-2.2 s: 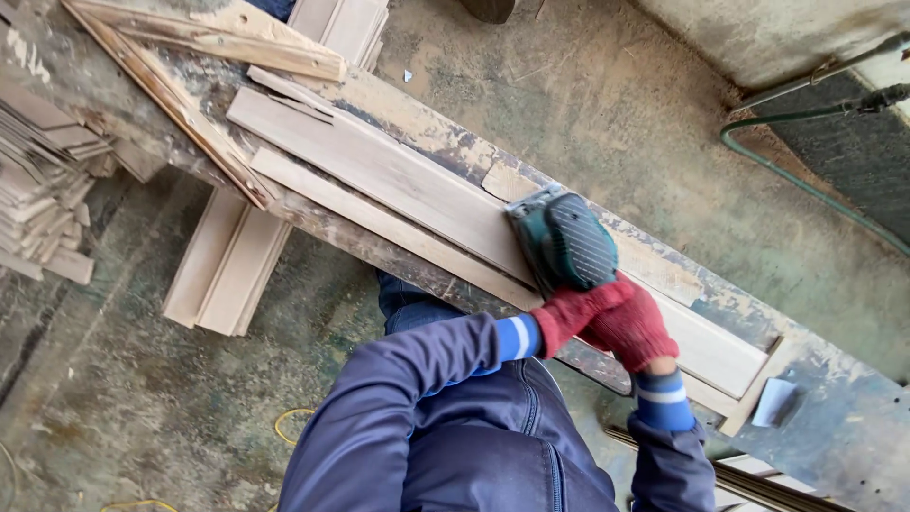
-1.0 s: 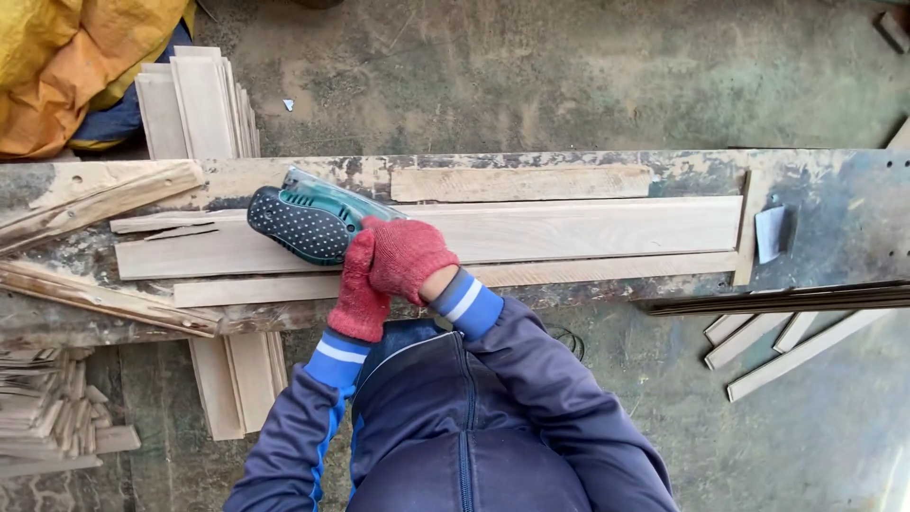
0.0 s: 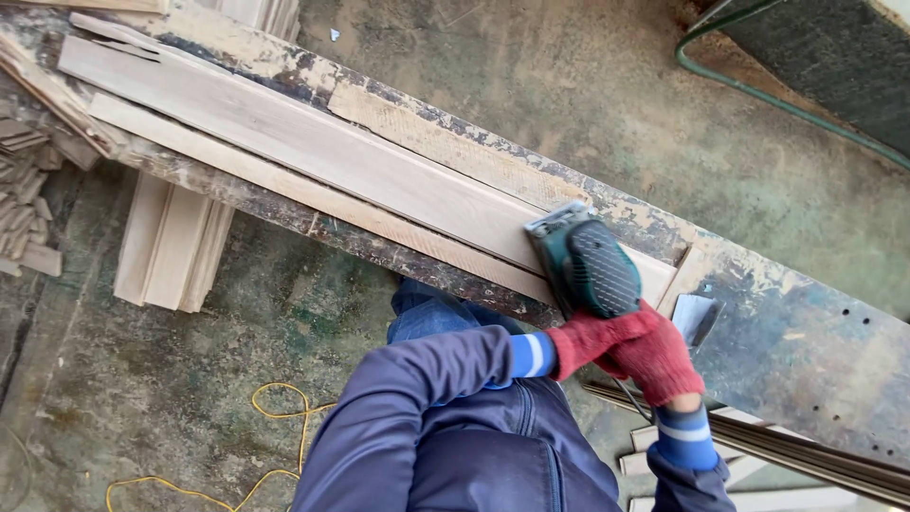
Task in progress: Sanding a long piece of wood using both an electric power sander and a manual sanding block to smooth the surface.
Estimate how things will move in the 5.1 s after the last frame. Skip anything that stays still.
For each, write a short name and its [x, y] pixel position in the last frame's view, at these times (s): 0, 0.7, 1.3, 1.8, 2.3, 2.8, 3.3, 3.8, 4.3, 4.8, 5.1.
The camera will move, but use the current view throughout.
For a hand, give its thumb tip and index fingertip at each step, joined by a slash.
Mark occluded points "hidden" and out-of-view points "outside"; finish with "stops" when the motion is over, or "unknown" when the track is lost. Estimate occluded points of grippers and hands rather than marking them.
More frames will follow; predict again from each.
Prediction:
teal electric sander: [587, 265] [516, 238] [389, 202] [569, 264] [693, 303] [598, 267] [706, 285] [840, 359] [820, 366] [830, 362] [830, 362]
folded pale blue sandpaper: [694, 319] [694, 319] [694, 319] [694, 319] [694, 319] [694, 319] [694, 319] [694, 319] [694, 319] [694, 319] [738, 320]
left hand: [657, 316]/[633, 313] [589, 263]/[574, 269] [416, 223]/[437, 224] [631, 320]/[628, 308] [741, 373]/[721, 363] [651, 342]/[639, 330] [755, 355]/[720, 337] [678, 344]/[671, 346] [569, 314]/[572, 314] [546, 308]/[540, 305] [407, 338]/[408, 334]
right hand: [606, 325]/[619, 306] [541, 288]/[555, 262] [430, 242]/[437, 238] [603, 323]/[603, 301] [678, 353]/[689, 343] [621, 332]/[625, 315] [710, 343]/[712, 336] [828, 410]/[814, 387] [823, 414]/[813, 416] [714, 338]/[758, 319] [752, 329]/[760, 315]

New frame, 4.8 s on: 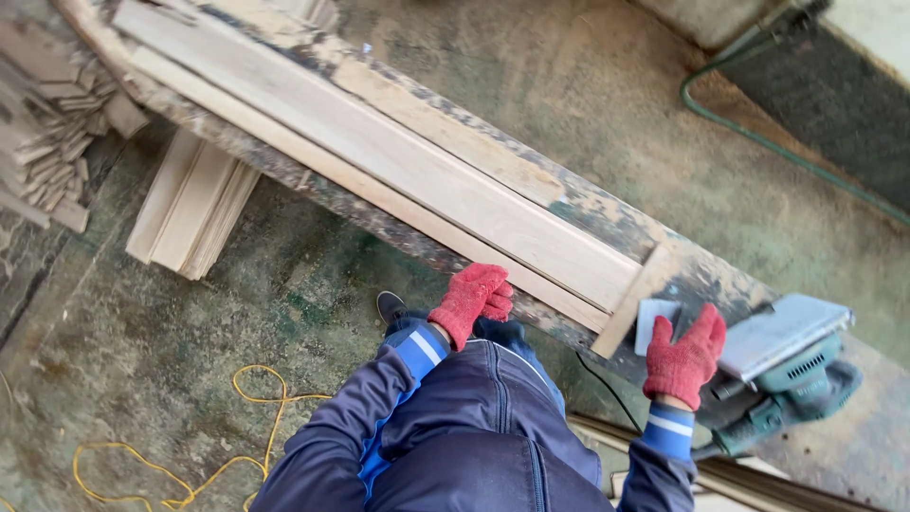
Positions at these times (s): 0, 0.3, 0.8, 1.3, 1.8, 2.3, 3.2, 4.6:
long pale plank with a split end: [391, 154] [391, 154] [391, 154] [391, 154] [391, 170] [426, 164] stops
folded pale blue sandpaper: [655, 324] [683, 318] [411, 170] [490, 188] [471, 199] [464, 165] [420, 147] [419, 144]
left hand: [502, 273]/[498, 272] [366, 278]/[369, 278] [239, 297]/[250, 293] [231, 178]/[232, 174] [294, 64]/[283, 22] [301, 72]/[291, 31] stops
right hand: [662, 325]/[708, 311] [698, 317]/[708, 306] [394, 173]/[419, 143] [476, 187]/[505, 164] [451, 194]/[491, 174] [446, 161]/[477, 147] [412, 148]/[429, 126] [408, 146]/[426, 123]

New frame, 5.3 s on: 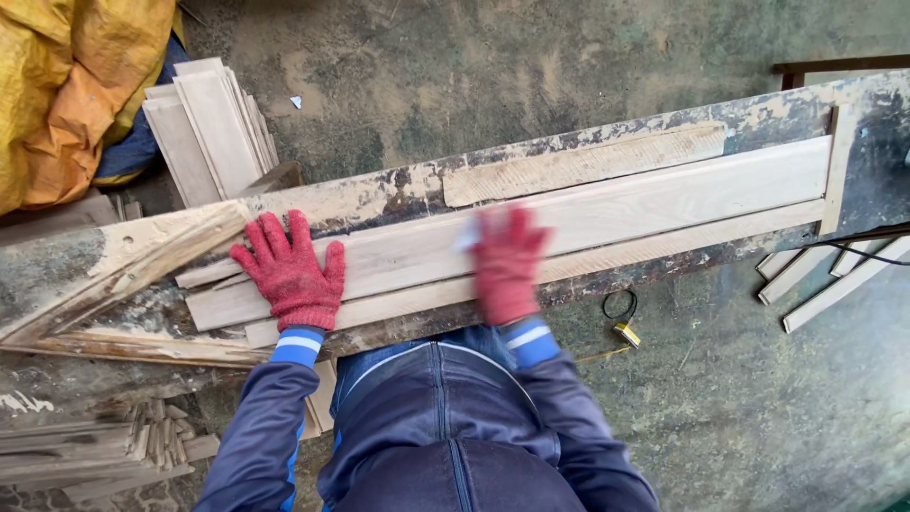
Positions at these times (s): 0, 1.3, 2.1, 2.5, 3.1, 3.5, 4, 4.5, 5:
long pale plank with a split end: [512, 230] [503, 235] [499, 238] [508, 242] [476, 267] [467, 274] [501, 250] [486, 284] [440, 304]
folded pale blue sandpaper: [472, 236] [567, 212] [550, 251] [425, 257] [409, 264] [397, 269] [383, 275] [499, 292] [507, 310]
left hand: [337, 247]/[296, 213] [330, 248]/[287, 216] [330, 245]/[287, 214] [330, 244]/[288, 212] [188, 314]/[176, 295] [167, 302]/[163, 298] [194, 314]/[197, 300] [117, 343]/[155, 328] [54, 426]/[86, 424]
right hand: [486, 243]/[493, 208] [541, 227]/[568, 196] [544, 261]/[539, 228] [428, 279]/[417, 248] [421, 257]/[421, 215] [250, 290]/[241, 256] [370, 250]/[405, 208] [491, 257]/[530, 222] [509, 289]/[551, 252]

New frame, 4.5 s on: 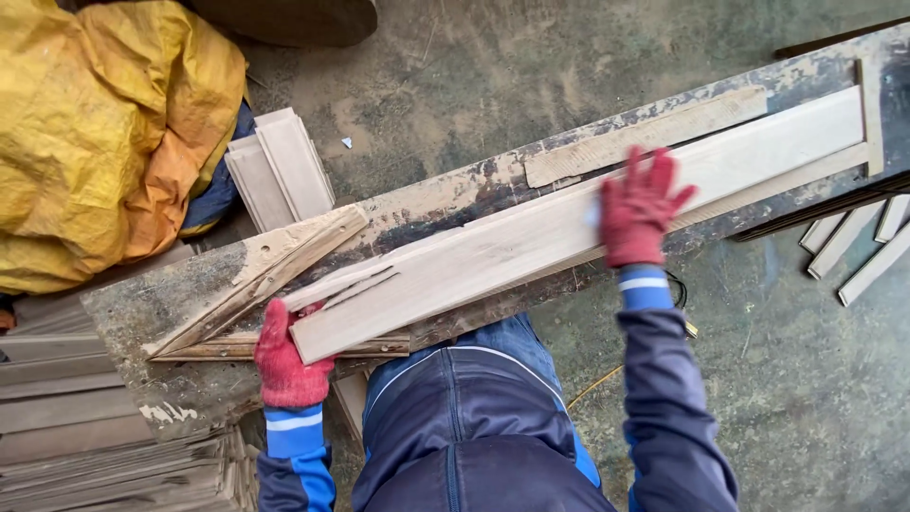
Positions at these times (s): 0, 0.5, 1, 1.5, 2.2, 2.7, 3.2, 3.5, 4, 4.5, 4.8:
long pale plank with a split end: [576, 223] [541, 246] [547, 257] [549, 276] [537, 261] [574, 245] [549, 268] [567, 256] [605, 223] [630, 195] [639, 183]
folded pale blue sandpaper: [597, 216] [606, 233] [570, 256] [344, 357] [494, 288] [587, 245] [572, 248] [564, 249] [552, 251] [625, 203] [666, 175]
left hand: [269, 304]/[292, 295] [232, 372]/[253, 375] [230, 392]/[256, 394] [240, 389]/[262, 383] [220, 417]/[242, 406] [279, 373]/[283, 353] [302, 327]/[327, 324] [299, 331]/[321, 333] [335, 326]/[333, 329] [476, 239]/[460, 235] [476, 229]/[463, 242]
right hand: [586, 182]/[616, 145] [609, 206]/[639, 171] [547, 230]/[548, 196] [333, 378]/[320, 318] [489, 270]/[476, 227] [572, 219]/[578, 173] [444, 337]/[427, 290] [376, 368]/[360, 320] [543, 225]/[557, 186] [489, 259]/[485, 219] [659, 147]/[677, 114]

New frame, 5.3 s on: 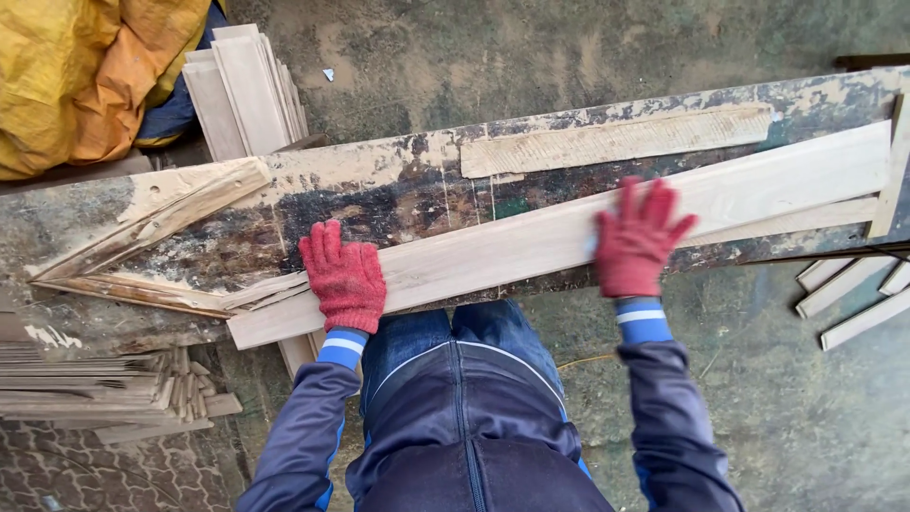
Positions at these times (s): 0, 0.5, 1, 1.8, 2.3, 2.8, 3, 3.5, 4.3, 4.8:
long pale plank with a split end: [566, 235] [554, 232] [554, 234] [534, 244] [535, 233] [526, 228] [525, 226] [540, 223] [548, 216] [549, 214]
folded pale blue sandpaper: [597, 239] [598, 226] [592, 231] [600, 256] [582, 243] [569, 212] [571, 211] [553, 220] [511, 250] [505, 248]
right hand: [581, 218]/[607, 179] [587, 199]/[615, 162] [578, 202]/[607, 163] [601, 232]/[625, 216] [599, 208]/[615, 232] [562, 206]/[601, 204] [569, 202]/[602, 195] [542, 211]/[581, 200] [521, 233]/[552, 214] [505, 241]/[523, 206]

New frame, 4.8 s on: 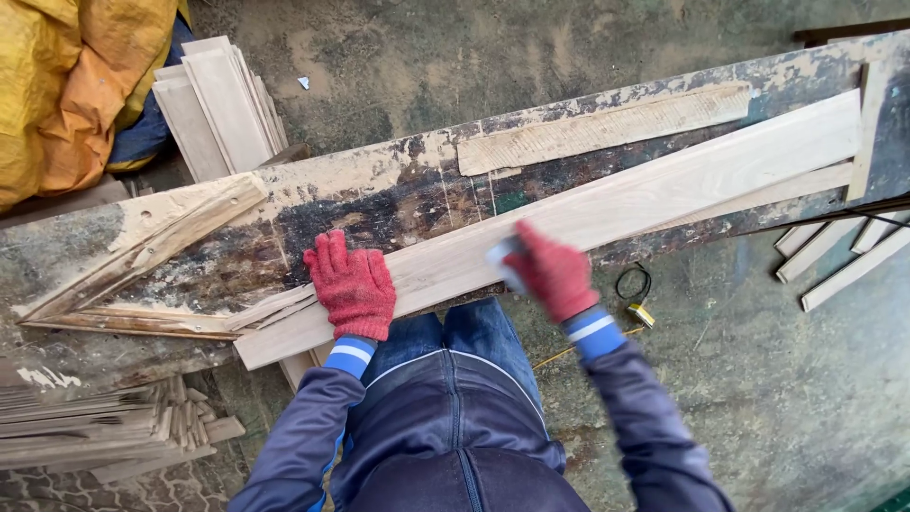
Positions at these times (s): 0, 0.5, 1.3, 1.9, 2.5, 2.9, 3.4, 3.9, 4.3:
long pale plank with a split end: [552, 228] [552, 235] [544, 232] [540, 236] [534, 237] [524, 244] stops
folded pale blue sandpaper: [508, 260] [497, 260] [458, 266] [427, 270] hidden hidden hidden [481, 271] [511, 262]
right hand: [507, 254]/[524, 219] [485, 258]/[513, 244] [464, 250]/[497, 237] [421, 266]/[451, 245] [449, 266]/[477, 246] [480, 265]/[507, 250] [472, 269]/[499, 252] [470, 266]/[498, 249] [492, 252]/[524, 243]

